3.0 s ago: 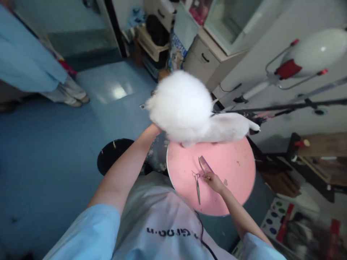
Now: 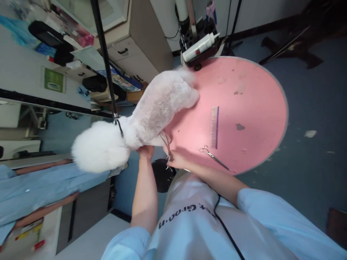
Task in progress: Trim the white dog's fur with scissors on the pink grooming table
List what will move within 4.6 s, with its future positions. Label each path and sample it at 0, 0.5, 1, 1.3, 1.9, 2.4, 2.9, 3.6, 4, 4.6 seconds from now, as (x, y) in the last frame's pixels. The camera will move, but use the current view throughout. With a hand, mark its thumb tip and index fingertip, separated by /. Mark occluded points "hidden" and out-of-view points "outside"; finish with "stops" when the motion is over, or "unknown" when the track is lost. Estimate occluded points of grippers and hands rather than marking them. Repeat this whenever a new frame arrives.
curved grooming scissors: (168, 149) (168, 149) (170, 150) (170, 149) (170, 148) (171, 148) (172, 148) (172, 146) (174, 146) (167, 154)

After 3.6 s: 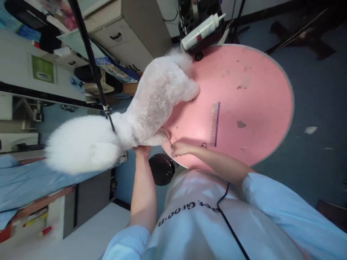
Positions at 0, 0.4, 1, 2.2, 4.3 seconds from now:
purple metal comb: (216, 124) (216, 124) (216, 124) (216, 124) (197, 134)
curved grooming scissors: (170, 143) (172, 143) (165, 150) (211, 134) (209, 145)
white fluffy dog: (143, 113) (145, 115) (144, 115) (150, 117) hidden
left hand: (127, 138)/(139, 126) (129, 139)/(137, 127) (131, 139)/(139, 129) (171, 143)/(165, 138) unknown
right hand: (173, 157)/(174, 155) (174, 156)/(174, 155) (167, 164)/(167, 159) (217, 136)/(221, 133) (197, 148)/(199, 155)

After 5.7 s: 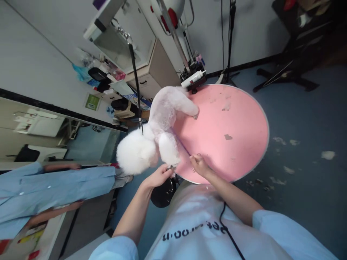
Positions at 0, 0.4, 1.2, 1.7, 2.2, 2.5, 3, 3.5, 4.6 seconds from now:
purple metal comb: (182, 143) (176, 143) (213, 130) stops
curved grooming scissors: hidden (194, 160) (187, 169) (177, 163) (178, 162) (185, 164) (185, 165) (182, 167) (169, 176)
white fluffy dog: (159, 124) (159, 122) (157, 124) (151, 127) (148, 131) (146, 133) (142, 136) (142, 137) (148, 132)
left hand: (175, 169)/(171, 175) (175, 166)/(172, 173) (174, 166)/(171, 175) (169, 170)/(167, 178) (168, 174)/(164, 181) (169, 176)/(165, 185) (167, 178)/(166, 185) (168, 180)/(165, 186) (163, 179)/(159, 188)
right hand: (190, 158)/(194, 166) (189, 159)/(194, 168) (189, 179)/(188, 174) (183, 168)/(182, 167) (185, 164)/(184, 163) (193, 164)/(190, 165) (193, 161)/(190, 164) (189, 163)/(187, 165) (173, 181)/(170, 178)

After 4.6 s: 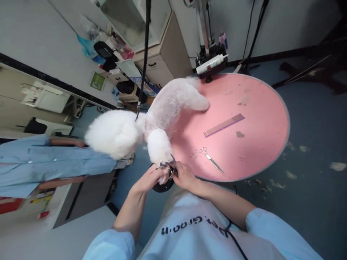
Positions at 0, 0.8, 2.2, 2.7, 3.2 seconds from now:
purple metal comb: (224, 126) (224, 126) (224, 126) (218, 129) (182, 140)
curved grooming scissors: (173, 167) (172, 164) (224, 130) (227, 136) (191, 141)
left hand: (169, 169)/(163, 178) (168, 171)/(162, 176) (154, 144)/(154, 142) unknown
right hand: (176, 172)/(173, 168) (174, 169)/(171, 164) (233, 126)/(230, 124) (232, 132)/(233, 133) (182, 144)/(182, 144)

